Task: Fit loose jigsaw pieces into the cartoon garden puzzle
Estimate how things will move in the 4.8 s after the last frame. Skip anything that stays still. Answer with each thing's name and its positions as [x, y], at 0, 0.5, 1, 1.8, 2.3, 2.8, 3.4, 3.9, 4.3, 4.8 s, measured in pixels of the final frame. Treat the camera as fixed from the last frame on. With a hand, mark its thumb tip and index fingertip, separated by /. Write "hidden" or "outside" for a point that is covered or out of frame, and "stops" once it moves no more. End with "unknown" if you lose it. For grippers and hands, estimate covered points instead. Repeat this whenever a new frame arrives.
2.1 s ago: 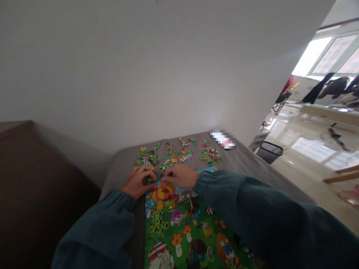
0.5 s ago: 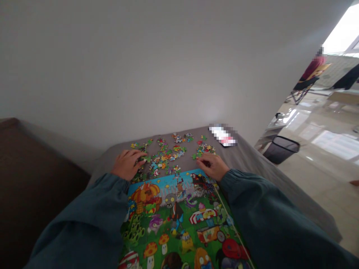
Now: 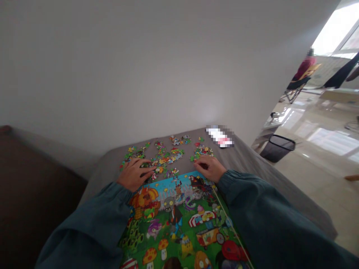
orange jigsaw piece: hidden hidden hidden hidden hidden [170, 150] [141, 210] stops
left hand: [154, 172]/[156, 169] [149, 156]/[149, 153] [175, 153]/[175, 148] [167, 155]/[167, 148] [165, 169]/[164, 161] [173, 152]/[171, 150] [139, 221]/[142, 209] [139, 219]/[142, 208] [138, 219]/[140, 207] [135, 222]/[142, 212]

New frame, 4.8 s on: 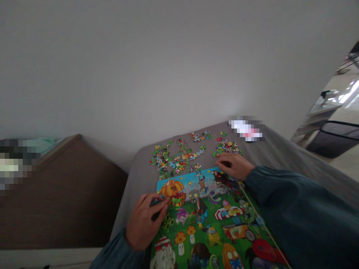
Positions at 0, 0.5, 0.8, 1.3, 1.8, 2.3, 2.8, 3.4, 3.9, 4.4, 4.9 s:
red and orange jigsaw piece: hidden hidden hidden [178, 163] [180, 165] [181, 200] [183, 198] [180, 197] [180, 198] hidden hidden
left hand: [166, 206]/[171, 199] [166, 205]/[171, 199] [166, 186]/[169, 181] [182, 165]/[179, 159] [182, 171]/[179, 164] [183, 209]/[178, 198] [179, 207]/[184, 194] [178, 202]/[183, 196] [178, 163]/[180, 160] [190, 157]/[189, 154] [196, 159]/[194, 154]

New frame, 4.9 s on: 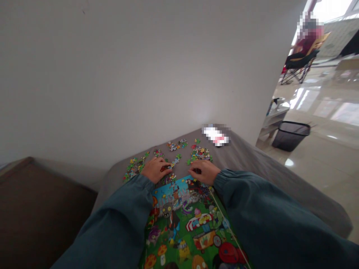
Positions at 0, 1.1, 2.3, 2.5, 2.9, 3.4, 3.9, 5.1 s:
sky-blue jigsaw piece: hidden hidden hidden hidden [170, 145] [189, 158] [189, 160] [190, 178]
left hand: [172, 170]/[170, 165] [159, 160]/[169, 156] [165, 152]/[170, 148] [172, 150]/[175, 146] [170, 148]/[170, 148] [187, 154]/[191, 152] [174, 164]/[175, 160] [161, 157]/[160, 156]
right hand: [190, 172]/[192, 175] [188, 172]/[190, 174] [189, 172]/[190, 175] [189, 172]/[190, 174] [190, 166]/[191, 170] [193, 157]/[192, 154] [191, 158]/[195, 158] [192, 181]/[188, 179]

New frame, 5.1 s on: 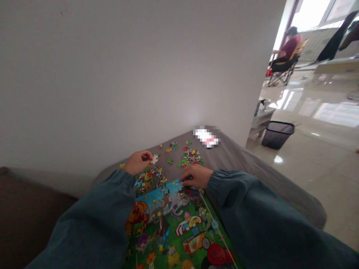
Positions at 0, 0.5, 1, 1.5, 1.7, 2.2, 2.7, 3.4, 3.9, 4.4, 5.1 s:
gray and blue jigsaw piece: [154, 158] [126, 174] [125, 196] [147, 208] [147, 208] [146, 208] [151, 208] [150, 205] [152, 206] [155, 208] [159, 206]
left hand: [151, 161]/[151, 161] [133, 176]/[125, 179] [129, 192]/[130, 190] [148, 214]/[148, 206] [147, 212]/[148, 207] [141, 209]/[148, 206] [151, 217]/[153, 206] [144, 204]/[151, 196] [147, 211]/[153, 204] [151, 213]/[157, 210] [155, 210]/[154, 200]
right hand: [182, 185]/[179, 183] [179, 192]/[177, 186] [178, 192]/[175, 185] [179, 191]/[178, 188] [178, 191]/[179, 188] [175, 187]/[173, 186] [177, 187]/[175, 188] [177, 186]/[175, 188] [177, 187]/[176, 188] [177, 187]/[176, 188] [176, 207]/[166, 202]

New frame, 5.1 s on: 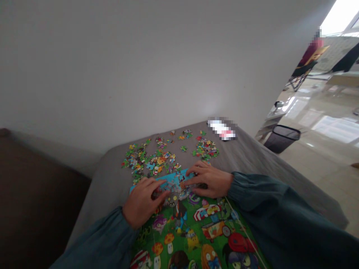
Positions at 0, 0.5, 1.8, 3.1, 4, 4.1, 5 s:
left hand: [170, 193]/[168, 183] [171, 196]/[172, 186] [171, 196]/[176, 191] [171, 200]/[177, 189] [166, 195]/[170, 183] [160, 191]/[164, 178] [151, 189]/[154, 180]
right hand: [194, 192]/[182, 186] [193, 198]/[181, 188] [192, 200]/[180, 187] [188, 207]/[179, 190] [194, 185]/[186, 180] [194, 189]/[187, 182] [197, 200]/[198, 190]

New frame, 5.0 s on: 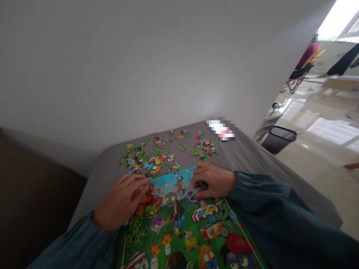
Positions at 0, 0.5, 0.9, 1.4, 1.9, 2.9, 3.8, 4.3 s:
left hand: [148, 189]/[151, 180] [152, 197]/[154, 190] [156, 199]/[158, 183] [155, 199]/[155, 188] [156, 195]/[152, 187] [161, 198]/[160, 184] stops

